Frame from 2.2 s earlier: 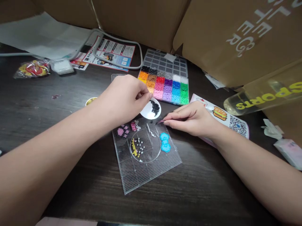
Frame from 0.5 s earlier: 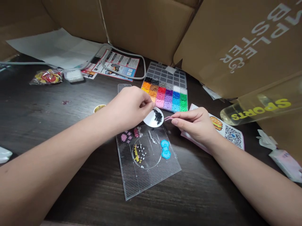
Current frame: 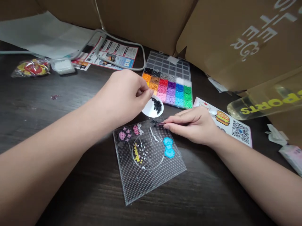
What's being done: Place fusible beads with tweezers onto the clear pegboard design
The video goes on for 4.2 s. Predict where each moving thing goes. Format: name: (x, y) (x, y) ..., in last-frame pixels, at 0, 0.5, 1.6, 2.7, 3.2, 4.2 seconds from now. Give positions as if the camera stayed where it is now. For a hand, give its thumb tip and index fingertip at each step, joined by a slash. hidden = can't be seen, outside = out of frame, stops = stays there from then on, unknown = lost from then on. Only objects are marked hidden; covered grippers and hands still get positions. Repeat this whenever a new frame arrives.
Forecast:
pink tweezers: (171, 124) (170, 124) (176, 120) (181, 110) (170, 124) (170, 125)
left hand: (148, 92)/(144, 101) (148, 93)/(144, 101) (151, 98)/(146, 106) (149, 95)/(145, 103) (147, 92)/(141, 100) (147, 92)/(143, 100)
right hand: (162, 128)/(159, 123) (162, 128)/(158, 125) (165, 125)/(163, 122) (171, 115)/(169, 111) (162, 128)/(158, 124) (162, 129)/(158, 126)

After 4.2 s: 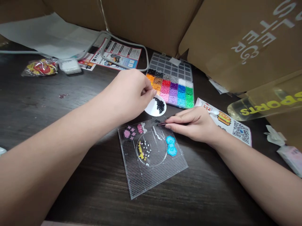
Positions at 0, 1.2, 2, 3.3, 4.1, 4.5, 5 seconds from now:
pink tweezers: (173, 124) (173, 123) (173, 123) (175, 120) (173, 119) (179, 111) (174, 119)
left hand: (152, 92)/(147, 99) (151, 93)/(148, 100) (152, 94)/(148, 101) (148, 90)/(145, 98) (147, 92)/(143, 98) (153, 97)/(146, 106) (149, 94)/(145, 99)
right hand: (165, 128)/(161, 124) (165, 128)/(161, 125) (166, 127)/(160, 124) (168, 124)/(164, 121) (168, 123)/(164, 121) (170, 114)/(168, 110) (167, 122)/(164, 119)

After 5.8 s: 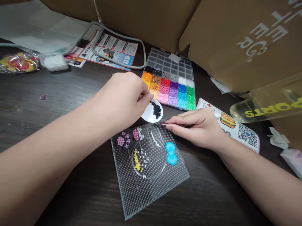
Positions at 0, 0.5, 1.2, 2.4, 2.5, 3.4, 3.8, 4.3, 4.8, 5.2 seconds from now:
left hand: (148, 95)/(141, 104) (147, 96)/(140, 105) (151, 101)/(145, 111) (151, 98)/(144, 109) (151, 99)/(144, 109) (146, 95)/(141, 101) (147, 94)/(140, 103) (147, 96)/(140, 104) (147, 96)/(141, 102) (147, 95)/(141, 102)

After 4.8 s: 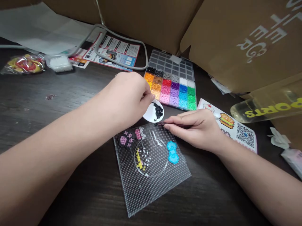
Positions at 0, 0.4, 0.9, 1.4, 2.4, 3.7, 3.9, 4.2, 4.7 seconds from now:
pink tweezers: (173, 124) (173, 124) (184, 119) (184, 117) (173, 126) (174, 126) (174, 125) (181, 121) (181, 118)
left hand: (149, 96)/(143, 102) (149, 95)/(143, 102) (151, 96)/(143, 107) (150, 94)/(144, 102) (148, 93)/(144, 100) (148, 94)/(144, 100) (148, 94)/(144, 99) (150, 98)/(143, 108) (152, 97)/(146, 109)
right hand: (166, 127)/(159, 123) (166, 127)/(160, 125) (172, 121)/(169, 119) (172, 121)/(168, 118) (166, 128)/(159, 125) (167, 127)/(160, 126) (167, 127)/(161, 126) (171, 123)/(166, 122) (172, 120)/(167, 118)

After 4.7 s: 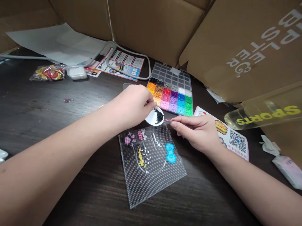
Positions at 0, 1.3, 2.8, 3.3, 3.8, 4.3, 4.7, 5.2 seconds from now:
pink tweezers: (179, 122) (172, 129) (176, 124) (171, 128) (172, 129) (179, 126) stops
right hand: (170, 124)/(166, 121) (165, 130)/(161, 130) (168, 125)/(164, 122) (163, 130)/(159, 128) (164, 129)/(160, 131) (171, 127)/(167, 124) (171, 127)/(167, 122) (173, 126)/(169, 122)

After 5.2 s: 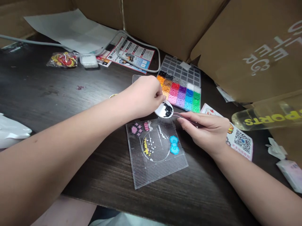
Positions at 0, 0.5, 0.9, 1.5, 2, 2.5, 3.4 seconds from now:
small white round dish: (164, 109) (162, 108) (166, 110) (173, 112) (172, 99) (148, 90) (145, 86)
pink tweezers: (186, 119) (188, 117) (195, 111) (191, 107) (196, 97) (167, 86) (157, 84)
left hand: (163, 97)/(153, 106) (162, 97)/(155, 105) (168, 100)/(158, 108) (175, 99)/(165, 110) (116, 29)/(118, 59) (126, 73)/(114, 84) (129, 73)/(113, 84)
right hand: (178, 120)/(175, 115) (179, 119)/(178, 113) (187, 110)/(185, 121) (186, 106)/(193, 124) (179, 94)/(193, 112) (153, 84)/(165, 97) (147, 86)/(165, 98)

